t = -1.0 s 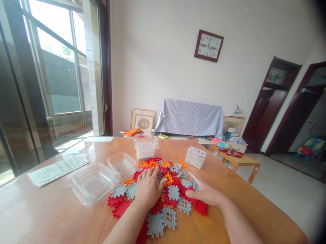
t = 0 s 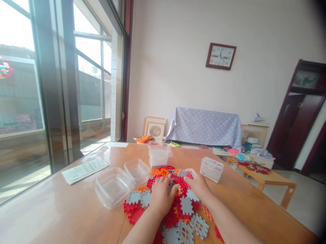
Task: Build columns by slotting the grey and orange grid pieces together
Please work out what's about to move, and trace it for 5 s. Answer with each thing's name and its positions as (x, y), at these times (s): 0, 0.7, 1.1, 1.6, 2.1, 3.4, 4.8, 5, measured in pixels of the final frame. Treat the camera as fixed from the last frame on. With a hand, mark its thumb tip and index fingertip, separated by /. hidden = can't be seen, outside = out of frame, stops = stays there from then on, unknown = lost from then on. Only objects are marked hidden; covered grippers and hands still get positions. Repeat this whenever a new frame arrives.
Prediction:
pile of red, grey and orange grid pieces: (166, 202) (171, 204) (170, 206) (171, 202) (170, 201) (172, 198) (175, 197) (175, 196)
left hand: (176, 184)/(173, 181) (184, 190)/(174, 174) (181, 192)/(178, 183) (181, 191)/(178, 183) (178, 190)/(177, 183) (160, 172)/(161, 168) (156, 169)/(157, 175) (156, 169)/(157, 176)
right hand: (185, 177)/(184, 172) (196, 170)/(190, 170) (221, 236)/(208, 200) (212, 214)/(206, 200) (203, 180)/(201, 173) (185, 238)/(176, 191) (178, 224)/(168, 207) (179, 204)/(175, 189)

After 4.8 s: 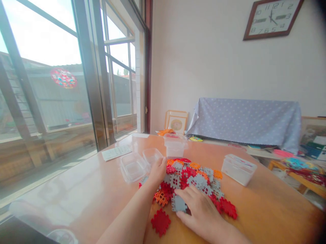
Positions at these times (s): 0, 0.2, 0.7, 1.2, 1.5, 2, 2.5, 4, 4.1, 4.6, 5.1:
pile of red, grey and orange grid pieces: (183, 186) (183, 185) (184, 186) (183, 187) (184, 187) (184, 190) (187, 188) hidden (192, 186) (183, 189) (189, 188)
left hand: (167, 157)/(169, 164) (166, 158)/(168, 165) (169, 161)/(168, 168) (174, 164)/(174, 171) (179, 164)/(182, 169) (176, 160)/(181, 161) (155, 149)/(163, 154) (142, 147)/(152, 149) (144, 147)/(153, 149) (163, 161)/(161, 164) (162, 181)/(164, 178)
right hand: (183, 211)/(175, 193) (187, 194)/(184, 179) (182, 209)/(179, 179) (183, 190)/(181, 174) (184, 191)/(182, 172) (195, 174)/(199, 166) (167, 236)/(163, 198) unknown

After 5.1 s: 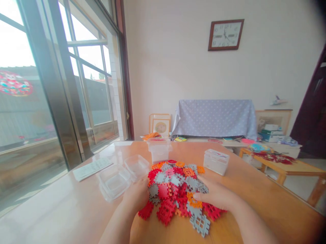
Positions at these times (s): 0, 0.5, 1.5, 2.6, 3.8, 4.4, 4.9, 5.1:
pile of red, grey and orange grid pieces: (176, 191) (176, 189) (178, 190) (176, 190) (187, 194) (177, 190) (175, 187) (175, 188)
left hand: (148, 191)/(150, 188) (145, 192)/(149, 188) (144, 191)/(146, 186) (155, 171)/(156, 168) (207, 202)/(206, 198) outside/(230, 215) (226, 219)/(214, 209) (217, 204)/(206, 198)
right hand: (196, 194)/(196, 177) (195, 189)/(190, 179) (207, 202)/(205, 188) (196, 190)/(197, 188) (209, 165)/(205, 169) stops

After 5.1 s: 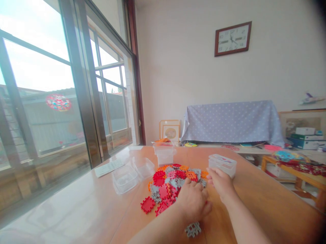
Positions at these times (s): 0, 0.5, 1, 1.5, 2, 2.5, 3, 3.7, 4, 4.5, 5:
left hand: (213, 205)/(204, 199) (180, 173)/(176, 175) (171, 168)/(170, 171) (176, 176)/(176, 176) (172, 166)/(174, 166) (180, 172)/(181, 178) (183, 183)/(184, 182) (181, 182)/(184, 182) (180, 181)/(183, 182) (180, 189)/(184, 188) (181, 188)/(185, 189)

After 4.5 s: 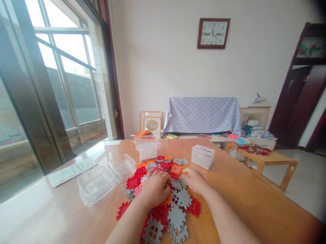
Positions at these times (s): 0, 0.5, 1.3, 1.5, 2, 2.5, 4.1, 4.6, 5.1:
pile of red, grey and orange grid pieces: (160, 195) (161, 197) (154, 198) stops
solid grey grid piece: hidden hidden hidden hidden hidden hidden (168, 176) (173, 177) (183, 179)
left hand: (166, 188)/(170, 186) (168, 186)/(171, 186) (171, 184)/(170, 188) (171, 183)/(169, 188) (170, 184)/(170, 188) (168, 185)/(171, 183) (164, 175)/(163, 169) (168, 175)/(167, 170) (164, 170)/(164, 169)
right hand: (184, 177)/(181, 176) (185, 176)/(184, 179) (180, 175)/(181, 181) (179, 177)/(180, 182) (180, 174)/(178, 175) (181, 189)/(177, 185) (175, 181)/(174, 176) (175, 184)/(171, 171) unknown

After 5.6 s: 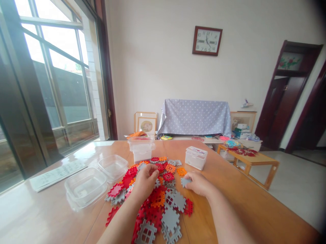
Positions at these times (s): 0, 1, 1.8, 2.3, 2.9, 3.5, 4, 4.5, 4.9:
solid grey grid piece: (179, 201) (179, 186) (178, 177) (185, 181) (185, 180) (186, 182) hidden hidden hidden
solid grey grid piece: (170, 218) (170, 218) (170, 218) (170, 218) (170, 218) (167, 215) (169, 200) (167, 178) (174, 174)
left hand: (158, 170)/(158, 170) (166, 173)/(165, 172) (172, 177)/(168, 172) (163, 170)/(162, 169) (163, 170)/(162, 170) (162, 170)/(161, 170) (163, 170)/(162, 171) (168, 175)/(166, 171) (167, 172)/(165, 170)
right hand: (186, 186)/(185, 181) (176, 179)/(179, 179) (179, 184)/(174, 171) (186, 186)/(183, 178) (183, 185)/(183, 178) (168, 226)/(171, 205) (169, 191)/(169, 187) (171, 172)/(172, 171) (175, 181)/(172, 168)

